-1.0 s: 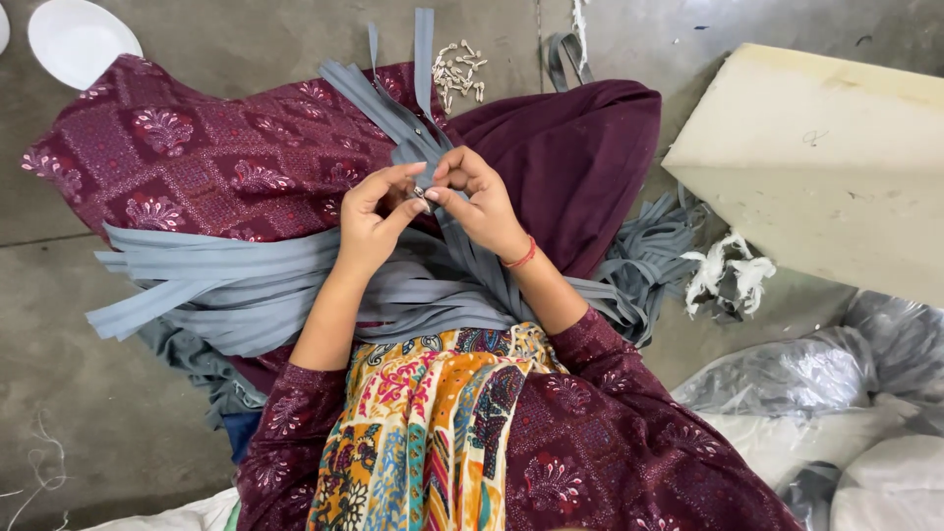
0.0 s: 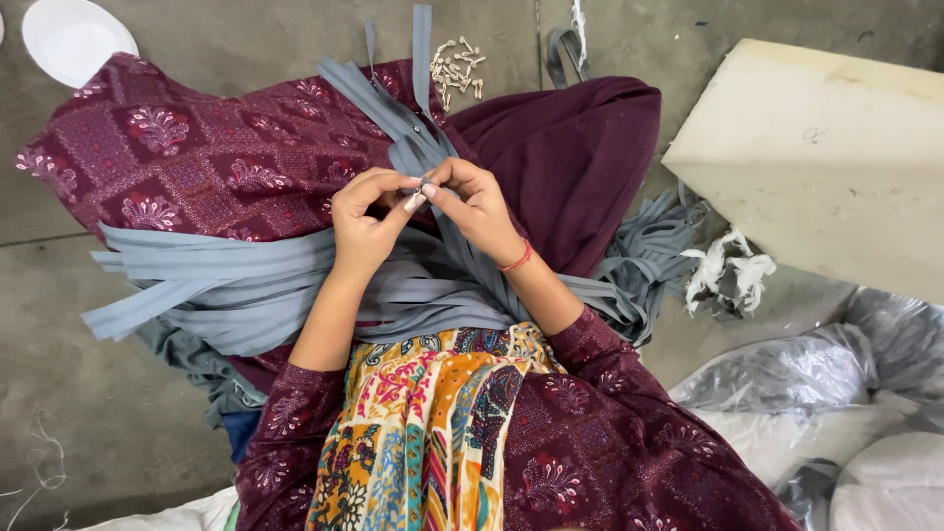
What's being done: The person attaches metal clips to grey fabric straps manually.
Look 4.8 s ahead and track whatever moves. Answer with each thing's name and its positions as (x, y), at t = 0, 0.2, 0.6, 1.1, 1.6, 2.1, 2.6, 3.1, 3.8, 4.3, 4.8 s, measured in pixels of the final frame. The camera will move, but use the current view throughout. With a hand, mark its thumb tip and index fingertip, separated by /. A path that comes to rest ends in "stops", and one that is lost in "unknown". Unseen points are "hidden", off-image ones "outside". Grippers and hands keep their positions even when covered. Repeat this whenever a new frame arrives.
grey zipper strap: (428, 156) (427, 156) (425, 154) (423, 153) (424, 153) (423, 153) (421, 153) (422, 154) (424, 169) (415, 158) (414, 190)
small metal zipper slider: (417, 190) (412, 190) (409, 188) (409, 188) (409, 187) (408, 185) (409, 185) (409, 189) (418, 198) (442, 196) (464, 195)
left hand: (419, 196)/(413, 183) (416, 192)/(410, 183) (410, 190)/(407, 180) (412, 190)/(408, 178) (408, 188)/(410, 178) (409, 187)/(407, 177) (408, 188)/(406, 178) (412, 190)/(406, 181) (419, 206)/(421, 184) (415, 196)/(413, 192) (260, 157)/(269, 167)
right hand: (430, 190)/(431, 191) (428, 191)/(430, 192) (422, 199)/(428, 198) (425, 193)/(428, 195) (422, 196)/(427, 197) (420, 194)/(425, 195) (424, 191)/(426, 194) (423, 191)/(425, 194) (431, 196)/(443, 180) (422, 198)/(435, 213) (466, 197)/(478, 219)

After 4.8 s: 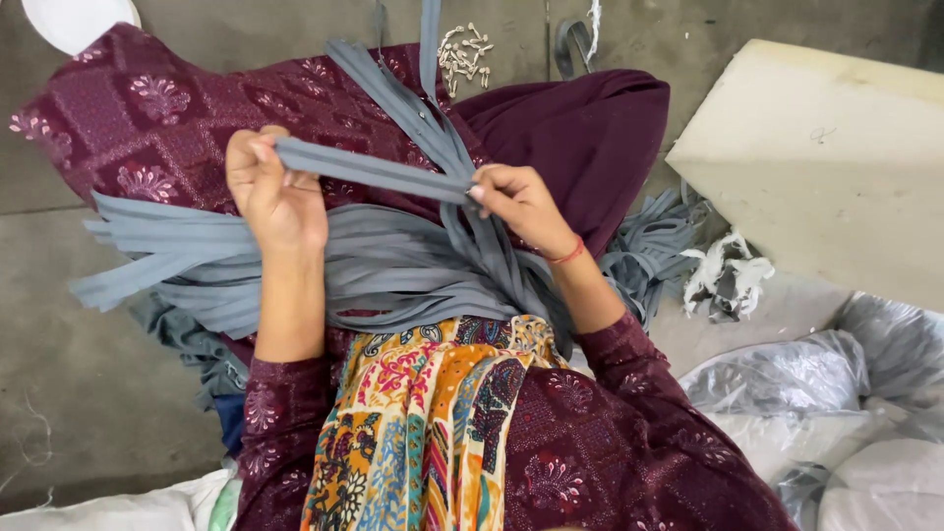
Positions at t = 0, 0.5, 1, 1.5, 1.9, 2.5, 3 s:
grey zipper strap: (420, 181) (429, 134) stops
grey zipper strap: hidden hidden (298, 226) (309, 224) (309, 217) (295, 209) (315, 157)
left hand: (264, 145)/(273, 155) (335, 182)/(334, 166) (400, 258)/(404, 245) (417, 282)/(429, 270) (429, 250)/(431, 259) (418, 285)/(432, 273) (423, 206)/(418, 218)
right hand: (473, 190)/(484, 213) (391, 235)/(390, 214) (410, 220)/(415, 207) (415, 219)/(422, 209) (419, 211)/(429, 202) (395, 215)/(382, 205) (422, 159)/(424, 157)

